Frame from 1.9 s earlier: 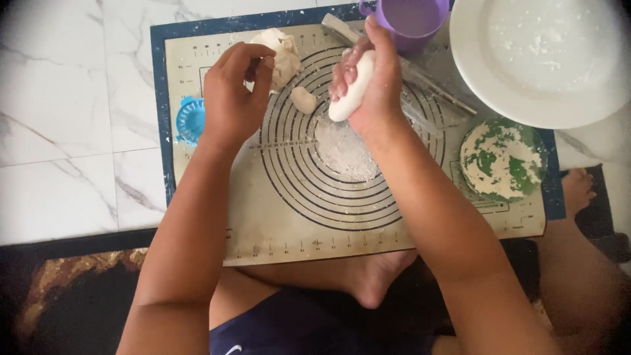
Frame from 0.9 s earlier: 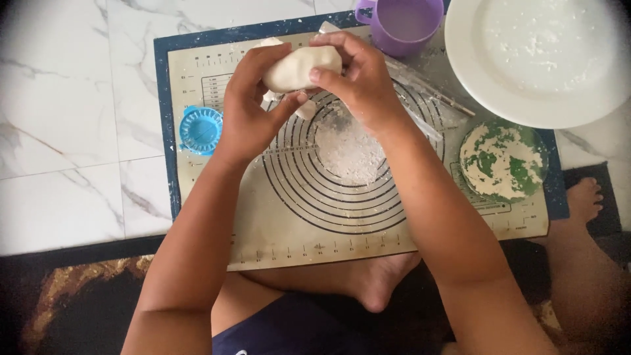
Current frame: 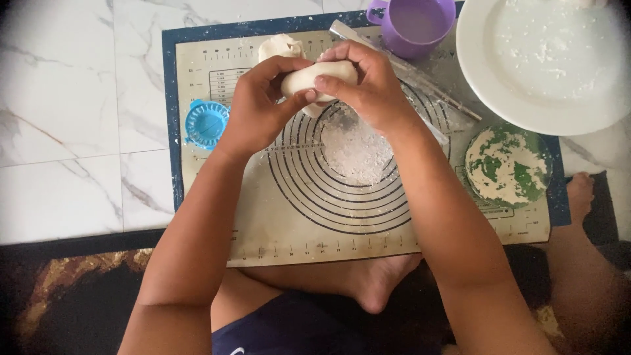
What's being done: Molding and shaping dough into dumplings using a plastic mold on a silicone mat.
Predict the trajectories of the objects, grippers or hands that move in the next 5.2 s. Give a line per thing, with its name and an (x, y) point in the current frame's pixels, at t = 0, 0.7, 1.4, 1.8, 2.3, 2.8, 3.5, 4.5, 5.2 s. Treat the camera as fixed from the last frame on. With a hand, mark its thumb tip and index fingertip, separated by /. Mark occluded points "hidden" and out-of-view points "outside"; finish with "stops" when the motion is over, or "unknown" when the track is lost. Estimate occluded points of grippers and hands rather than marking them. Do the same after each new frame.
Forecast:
white dough ball: (320, 78) (338, 74) (382, 47) (381, 49) (392, 73) (387, 47) (380, 61) (369, 52) (314, 94)
wedge-shaped dough piece: hidden (297, 77) (307, 89) (306, 97) (295, 111) (293, 106) (299, 121) (284, 117) (284, 117)
left hand: (312, 100)/(308, 69) (300, 87)/(301, 60) (313, 104)/(310, 80) (311, 111)/(310, 84) (293, 123)/(304, 103) (285, 117)/(295, 95) (296, 132)/(308, 105) (286, 82)/(283, 65) (339, 111)/(322, 51)
right hand: (319, 85)/(319, 68) (339, 72)/(328, 56) (409, 22)/(379, 9) (395, 22)/(370, 9) (402, 23)/(402, 59) (409, 17)/(386, 15) (402, 16)/(379, 40) (399, 33)/(363, 20) (333, 65)/(307, 69)

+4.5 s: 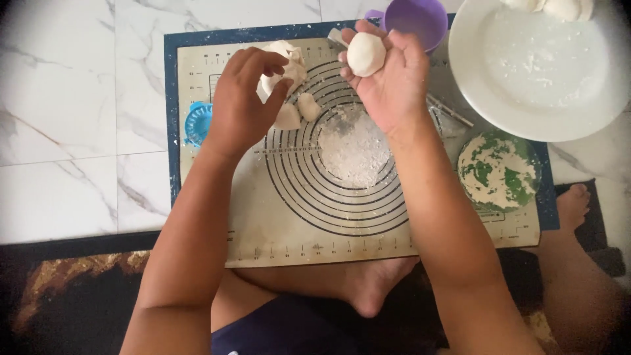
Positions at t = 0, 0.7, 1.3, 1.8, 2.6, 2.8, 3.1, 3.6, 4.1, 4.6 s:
white dough ball: (366, 54) (313, 94) (230, 77) (245, 94) (241, 76) (237, 90) (245, 96) (295, 69) outside (428, 12)
left hand: (286, 83)/(283, 65) (336, 112)/(321, 52) (200, 41)/(228, 56) (243, 56)/(233, 80) (230, 47)/(231, 32) (207, 37)/(238, 69) (232, 39)/(241, 76) (293, 75)/(286, 27) (272, 64)/(278, 9) (277, 71)/(296, 30)
right hand: (395, 37)/(361, 24) (332, 65)/(306, 69) (373, 34)/(331, 43) (387, 26)/(340, 44) (387, 29)/(341, 47) (385, 31)/(341, 49) (371, 35)/(335, 51) (293, 108)/(283, 46) (407, 21)/outside (429, 18)/outside

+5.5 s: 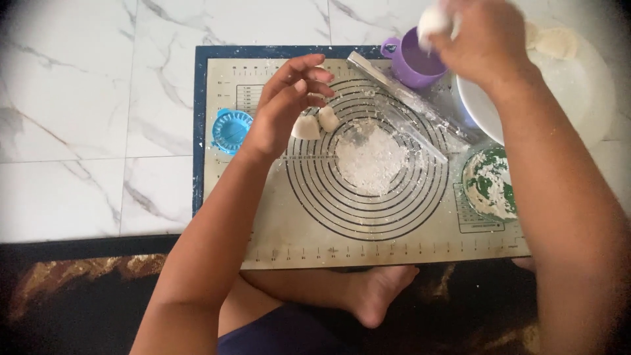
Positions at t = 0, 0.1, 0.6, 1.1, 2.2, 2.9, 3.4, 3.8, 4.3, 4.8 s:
white dough ball: (434, 25) (437, 21) (435, 22) (373, 82) (367, 100) (377, 116) (371, 101) (373, 107) (375, 99) (371, 115)
left hand: (303, 88)/(321, 60) (302, 88)/(320, 60) (297, 81)/(310, 62) (283, 70)/(291, 60) (273, 69)/(284, 63) (277, 73)/(285, 65) stops
right hand: (434, 36)/(445, 9) (440, 37)/(449, 9) (452, 14)/outside (395, 50)/(370, 60) (394, 65)/(377, 80) (392, 85)/(385, 103) (385, 83)/(378, 79) (381, 72)/(375, 84) (387, 69)/(376, 72) (390, 72)/(377, 104)

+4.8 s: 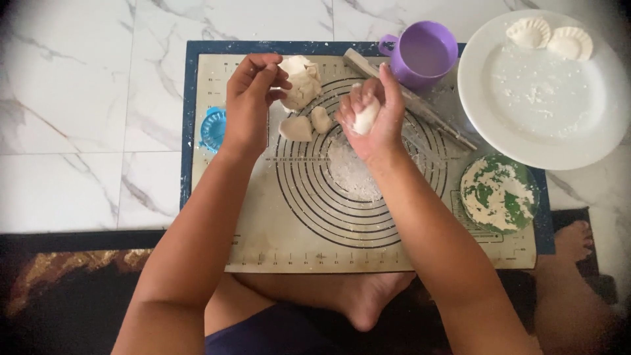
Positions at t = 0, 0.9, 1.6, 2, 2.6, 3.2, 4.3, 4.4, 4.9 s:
white dough ball: (366, 116) (376, 111) (361, 89) (366, 100) (369, 99) (374, 106) (376, 110) stops
right hand: (386, 70)/(372, 105) (384, 68)/(376, 102) (387, 71)/(361, 68) (366, 80)/(365, 71) (402, 65)/(379, 81) (399, 61)/(378, 80) (374, 75)/(374, 99) (379, 74)/(378, 99) (405, 66)/(379, 89)

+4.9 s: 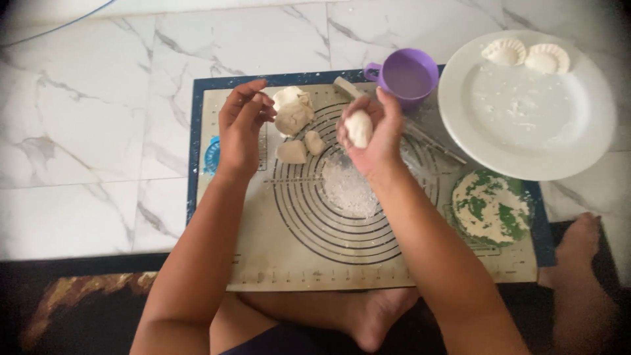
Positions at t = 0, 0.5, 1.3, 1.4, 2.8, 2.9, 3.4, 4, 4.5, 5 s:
white dough ball: (359, 128) (351, 110) (342, 121) (350, 124) (342, 113) (343, 112) (361, 131) (356, 128) (359, 122) (367, 116)
left hand: (257, 98)/(265, 85) (256, 99)/(261, 82) (255, 100)/(252, 79) (255, 101)/(253, 80) (258, 100)/(262, 85) (258, 100)/(262, 87) (262, 100)/(265, 87) (260, 99)/(265, 87) (263, 100)/(270, 89) (265, 98)/(272, 87)
right hand: (382, 86)/(360, 108) (358, 95)/(355, 83) (346, 99)/(342, 95) (351, 97)/(346, 100) (361, 93)/(339, 90) (351, 95)/(338, 88) (362, 100)/(360, 124) (358, 96)/(347, 111) (367, 88)/(347, 95) (372, 87)/(364, 87)

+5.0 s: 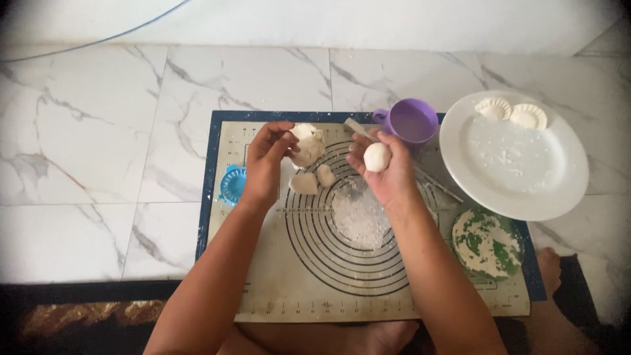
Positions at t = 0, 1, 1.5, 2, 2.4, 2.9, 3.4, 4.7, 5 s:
white dough ball: (377, 157) (384, 170) (365, 162) (361, 148) (377, 170) (373, 155) (369, 149) (367, 171) (365, 149)
left hand: (288, 136)/(293, 126) (285, 136)/(292, 126) (283, 135)/(290, 126) (281, 136)/(287, 126) (281, 138)/(289, 128) (281, 136)/(288, 127) (282, 135)/(290, 127) (278, 134)/(290, 132) (278, 127)/(289, 124)
right hand: (382, 132)/(375, 131) (407, 127)/(385, 159) (367, 137)/(361, 140) (371, 132)/(360, 121) (385, 133)/(378, 161) (378, 128)/(370, 129) (385, 129)/(372, 125) (376, 134)/(364, 163) (375, 128)/(356, 133)

